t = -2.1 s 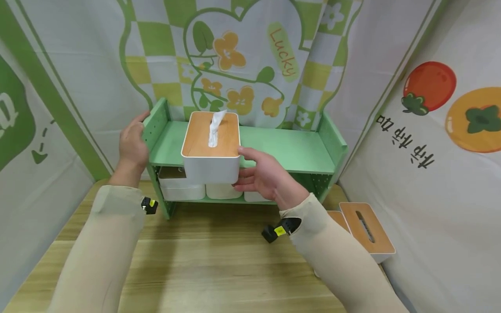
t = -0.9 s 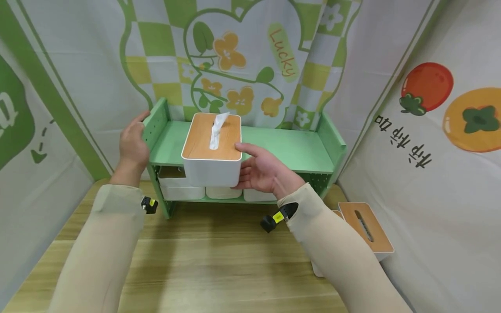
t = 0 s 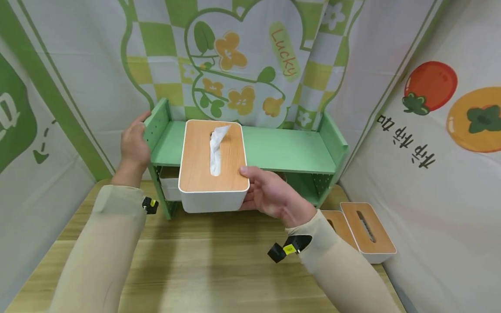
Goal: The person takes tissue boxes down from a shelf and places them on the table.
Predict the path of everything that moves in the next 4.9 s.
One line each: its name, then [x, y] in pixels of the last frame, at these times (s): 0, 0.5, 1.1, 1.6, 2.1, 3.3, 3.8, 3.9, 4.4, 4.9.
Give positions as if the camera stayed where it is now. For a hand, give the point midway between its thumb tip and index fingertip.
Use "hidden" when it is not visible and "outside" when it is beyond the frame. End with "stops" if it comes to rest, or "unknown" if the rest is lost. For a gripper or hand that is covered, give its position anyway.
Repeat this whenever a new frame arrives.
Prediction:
white tissue box with wooden lid: [214, 165] [213, 202] [211, 225] [212, 238] [217, 240] [223, 239] [231, 240] [232, 240] [242, 240] [254, 239]
right hand: [230, 171] [228, 210] [222, 233] [222, 243] [225, 245] [217, 233] [217, 245] [216, 245] [222, 244] [235, 244]

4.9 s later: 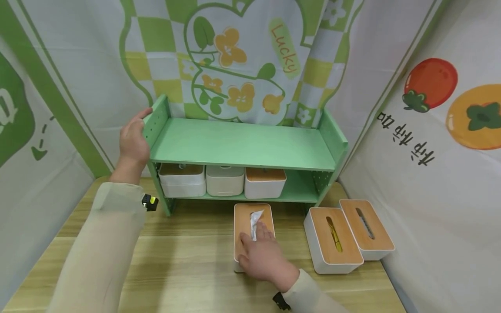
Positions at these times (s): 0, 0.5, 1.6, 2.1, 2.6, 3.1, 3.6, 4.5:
white tissue box with wooden lid: [254, 237] [266, 237] [289, 237] [294, 239] stops
right hand: [234, 241] [248, 241] [271, 241] [276, 241] [278, 243] [311, 198] [327, 166] [334, 131]

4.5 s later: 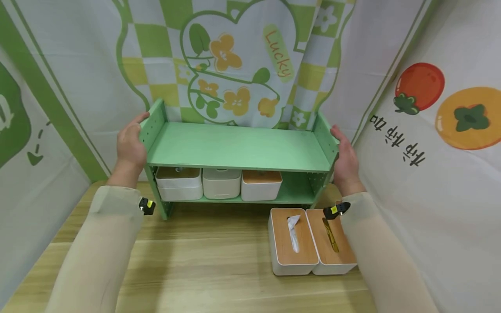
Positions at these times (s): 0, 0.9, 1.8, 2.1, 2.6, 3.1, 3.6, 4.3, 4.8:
left hand: [136, 119] [158, 138] [261, 187] [260, 187] [266, 185] [268, 187] [276, 185] [272, 189] [235, 192]

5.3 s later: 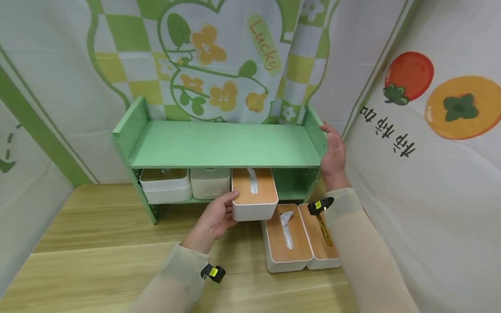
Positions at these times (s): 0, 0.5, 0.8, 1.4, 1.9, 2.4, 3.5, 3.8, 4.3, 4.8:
white tissue box with wooden lid: [254, 193] [254, 194] [255, 197] [255, 210] [239, 231] [214, 242] [191, 249] [187, 251] [191, 250] [210, 246]
left hand: [233, 193] [234, 195] [235, 199] [234, 215] [219, 238] [197, 249] [172, 257] [166, 251] [169, 249] [189, 245]

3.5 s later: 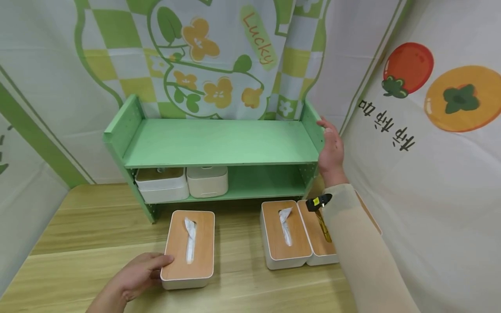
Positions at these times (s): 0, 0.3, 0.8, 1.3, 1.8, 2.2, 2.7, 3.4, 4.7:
white tissue box with wooden lid: [189, 249] [184, 250] [189, 249] [208, 245] [223, 240] [230, 239] [241, 237] [246, 237] [247, 238]
left hand: [170, 257] [164, 251] [167, 249] [187, 244] [201, 240] [208, 238] [217, 237] [223, 238] [218, 187]

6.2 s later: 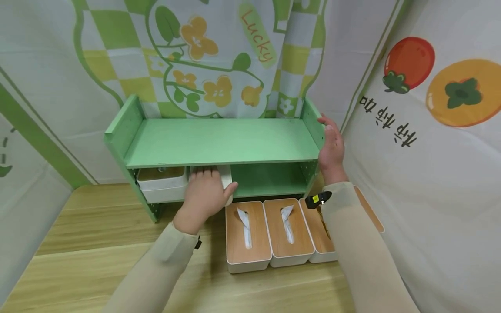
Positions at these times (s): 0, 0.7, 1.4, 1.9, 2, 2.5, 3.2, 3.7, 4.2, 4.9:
cream tissue box: [211, 185] [211, 188] [210, 190] [210, 192] [210, 191] [211, 192] [212, 196] [209, 202] [198, 220] [185, 237]
left hand: [219, 183] [215, 180] [185, 192] [186, 192] [186, 191] [188, 190] [192, 197] [190, 208] [178, 229] [166, 247]

